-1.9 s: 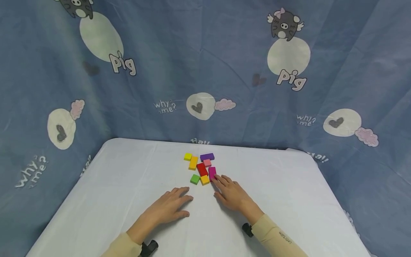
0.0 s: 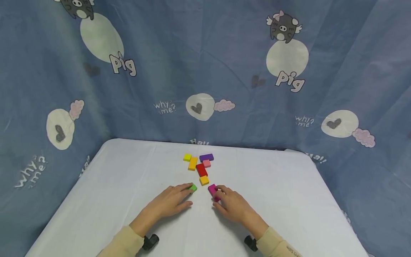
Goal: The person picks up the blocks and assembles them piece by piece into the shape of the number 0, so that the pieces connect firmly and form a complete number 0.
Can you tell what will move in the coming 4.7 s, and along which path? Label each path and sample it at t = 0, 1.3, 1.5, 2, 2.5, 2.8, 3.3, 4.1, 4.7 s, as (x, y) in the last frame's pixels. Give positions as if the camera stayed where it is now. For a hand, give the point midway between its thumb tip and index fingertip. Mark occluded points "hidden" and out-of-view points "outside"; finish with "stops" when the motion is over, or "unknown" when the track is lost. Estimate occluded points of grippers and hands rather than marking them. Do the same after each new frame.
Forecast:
magenta rectangular block: (215, 192) (209, 203) (209, 203) (207, 210) (207, 212) (208, 212) (205, 216) stops
green square block: (192, 188) (193, 188) (193, 188) (192, 189) (192, 189) (193, 189) (193, 191) (195, 199) (196, 200)
right hand: (207, 200) (208, 206) (207, 206) (207, 212) (208, 220) (207, 222) (204, 228) stops

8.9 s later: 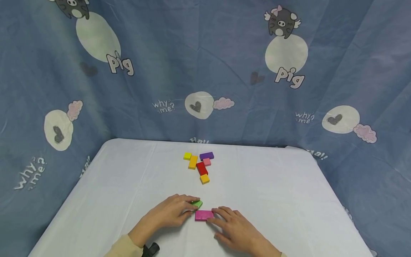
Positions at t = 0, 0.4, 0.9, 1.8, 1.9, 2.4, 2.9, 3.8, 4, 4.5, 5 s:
orange-yellow square block: (204, 179) (204, 179) (204, 179) (204, 179) (204, 179) (204, 179) (204, 179) (205, 179) (207, 180) (211, 183) (213, 185)
right hand: (204, 227) (204, 227) (204, 227) (205, 227) (204, 227) (204, 227) (211, 209) (199, 189) (201, 188) (206, 190) (207, 192)

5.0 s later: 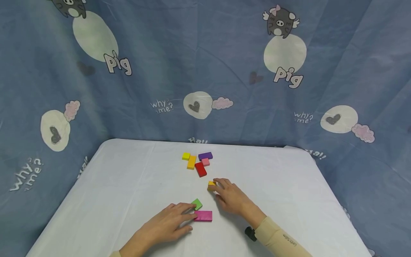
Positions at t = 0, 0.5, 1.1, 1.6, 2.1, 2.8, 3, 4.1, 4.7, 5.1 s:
orange-yellow square block: (212, 186) (212, 190) (213, 191) (213, 193) (213, 198) (212, 201) (212, 202) stops
left hand: (189, 221) (189, 222) (189, 222) (189, 223) (189, 223) (189, 222) (189, 223) (189, 222) (185, 214) (175, 196)
right hand: (205, 192) (208, 190) (210, 194) (208, 198) (208, 204) (207, 208) (207, 209) (206, 212) (210, 204) (205, 213)

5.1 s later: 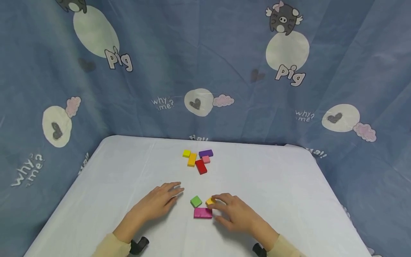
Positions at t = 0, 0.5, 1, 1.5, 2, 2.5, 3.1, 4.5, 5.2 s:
orange-yellow rectangular block: (192, 159) (192, 159) (192, 160) (190, 162) (188, 166) (187, 167) (188, 171) (192, 179) (193, 180)
left hand: (175, 194) (180, 174) (184, 170) (183, 172) (182, 174) (182, 175) (183, 178) (181, 183) (183, 184)
right hand: (205, 211) (205, 220) stops

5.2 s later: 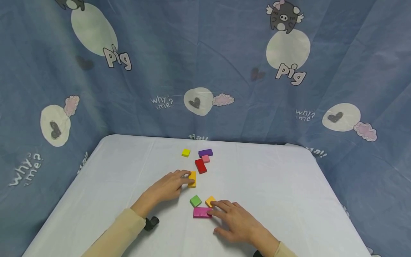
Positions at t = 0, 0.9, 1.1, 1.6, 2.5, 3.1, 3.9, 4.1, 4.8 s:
orange-yellow rectangular block: (192, 179) (193, 185) stops
left hand: (183, 184) (183, 190) (184, 190) (184, 192) (185, 193) (189, 215) (190, 214) (189, 211) (190, 210)

